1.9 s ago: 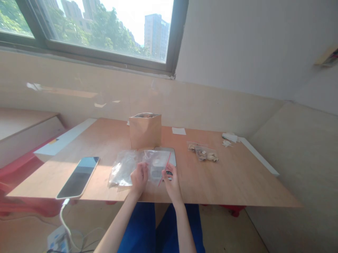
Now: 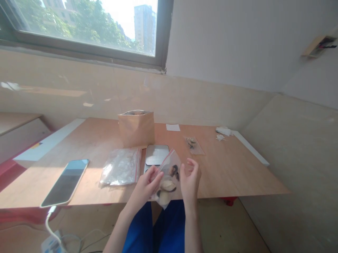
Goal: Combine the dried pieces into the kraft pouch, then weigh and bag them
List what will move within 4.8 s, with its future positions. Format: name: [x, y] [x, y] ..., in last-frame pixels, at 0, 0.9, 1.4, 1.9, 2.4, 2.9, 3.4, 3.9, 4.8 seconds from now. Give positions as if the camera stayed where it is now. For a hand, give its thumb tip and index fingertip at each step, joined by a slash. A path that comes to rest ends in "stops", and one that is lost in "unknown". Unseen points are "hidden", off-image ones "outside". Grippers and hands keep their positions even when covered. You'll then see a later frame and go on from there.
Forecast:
clear zip bag for pale slices: [167, 181] [149, 173] [163, 175] [157, 178] [153, 182] [154, 184] [151, 181] [148, 180] hidden
brown dried slice: [175, 172] [166, 165] [162, 161] [158, 168] [158, 172] [157, 176] [156, 174] [158, 174] [163, 168]
handful of pale dried slices: [166, 190] [145, 165] [163, 178] [158, 181] [152, 192] [151, 193] [148, 191] [146, 188] hidden
left hand: [163, 172]/[157, 180] [156, 171]/[157, 177] [149, 178]/[139, 190] [146, 169]/[154, 163] [143, 168]/[157, 166] [147, 169]/[151, 165] [142, 167]/[149, 163] [139, 167]/[146, 164] unknown
right hand: [182, 163]/[184, 161] [156, 174]/[152, 179] [181, 163]/[181, 167] [174, 164]/[174, 165] [160, 178]/[156, 170] [151, 179]/[152, 168] [150, 176]/[151, 169] [153, 175]/[158, 171] [166, 165]/[166, 161]

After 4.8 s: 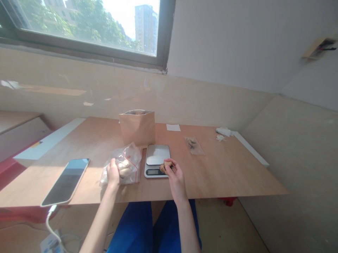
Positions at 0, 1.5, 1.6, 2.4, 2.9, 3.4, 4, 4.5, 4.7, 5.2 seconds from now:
handful of pale dried slices: hidden [127, 171] [127, 171] [128, 172] [134, 168] [133, 171] [148, 139] [141, 111] [138, 113] hidden
right hand: [168, 165]/[167, 161] [144, 128]/[137, 127] [144, 144]/[137, 145] [130, 183]/[129, 182] [130, 174]/[128, 169] [127, 180]/[127, 174] [143, 142]/[146, 138] [139, 113]/[137, 111] [133, 110]/[137, 111] [132, 114]/[135, 117]

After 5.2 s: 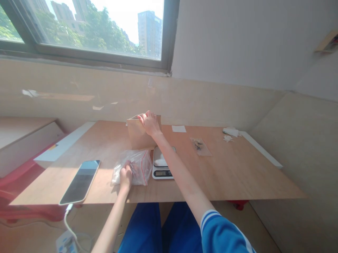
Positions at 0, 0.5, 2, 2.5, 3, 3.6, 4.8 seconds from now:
clear zip bag for dark and tan pieces: [201, 147] [201, 147] [200, 147] [167, 162] [168, 185] [170, 180] [160, 175]
handful of dark and tan dried pieces: [198, 145] [198, 145] [199, 145] [166, 163] [168, 169] [172, 177] [162, 174]
left hand: [128, 162]/[132, 169] [128, 162]/[132, 165] [139, 165]/[140, 160] [174, 170]/[176, 175] [167, 173]/[166, 180] [150, 171]/[151, 183] [147, 167]/[152, 161]
right hand: [139, 117]/[141, 120] [144, 153]/[144, 154] [207, 146]/[206, 148] [174, 173]/[174, 178] [166, 177]/[168, 184] [188, 169]/[188, 178] [155, 176]/[152, 169]

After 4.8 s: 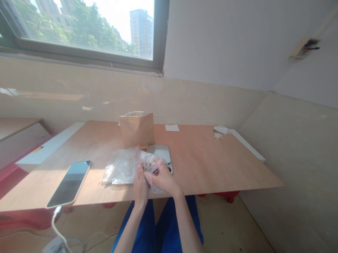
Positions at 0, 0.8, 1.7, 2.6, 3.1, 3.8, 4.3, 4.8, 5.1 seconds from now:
clear zip bag for dark and tan pieces: [152, 172] [150, 170] hidden [129, 167] stops
handful of dark and tan dried pieces: [154, 169] [155, 172] [149, 114] [136, 110] [135, 113] [141, 112] [141, 117] stops
right hand: [147, 173]/[144, 166] [146, 175]/[150, 179] [146, 111]/[147, 109] [131, 107]/[135, 110] [133, 111]/[135, 115] [141, 116]/[133, 112] [151, 118]/[139, 117] [172, 170]/[162, 168] [171, 171]/[162, 170]

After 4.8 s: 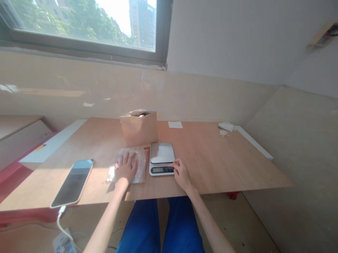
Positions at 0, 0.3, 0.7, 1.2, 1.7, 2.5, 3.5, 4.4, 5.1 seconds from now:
tan dried slices with dark edges: hidden hidden hidden hidden hidden [144, 107] [158, 149] stops
left hand: [135, 160]/[134, 153] [135, 160]/[134, 153] [134, 161]/[135, 154] [132, 134]/[134, 132] [144, 113]/[147, 114] [147, 106]/[146, 108] [147, 110]/[148, 110] unknown
right hand: [176, 168]/[166, 167] [175, 170]/[166, 169] [175, 169]/[166, 169] [189, 162]/[185, 160] stops

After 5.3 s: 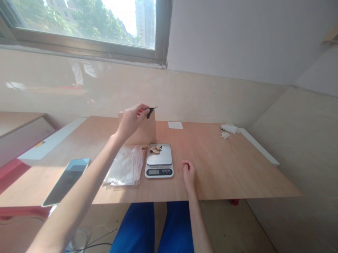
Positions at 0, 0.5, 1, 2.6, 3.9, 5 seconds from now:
black dried piece: [150, 111] [166, 155] stops
tan dried slices: hidden hidden hidden hidden [142, 111] [154, 157]
left hand: [150, 113]/[151, 114] [165, 151]/[166, 151] [144, 116]/[146, 117] unknown
right hand: [185, 164]/[181, 164] [178, 159]/[177, 156] [185, 163]/[183, 162] [185, 163]/[182, 164] stops

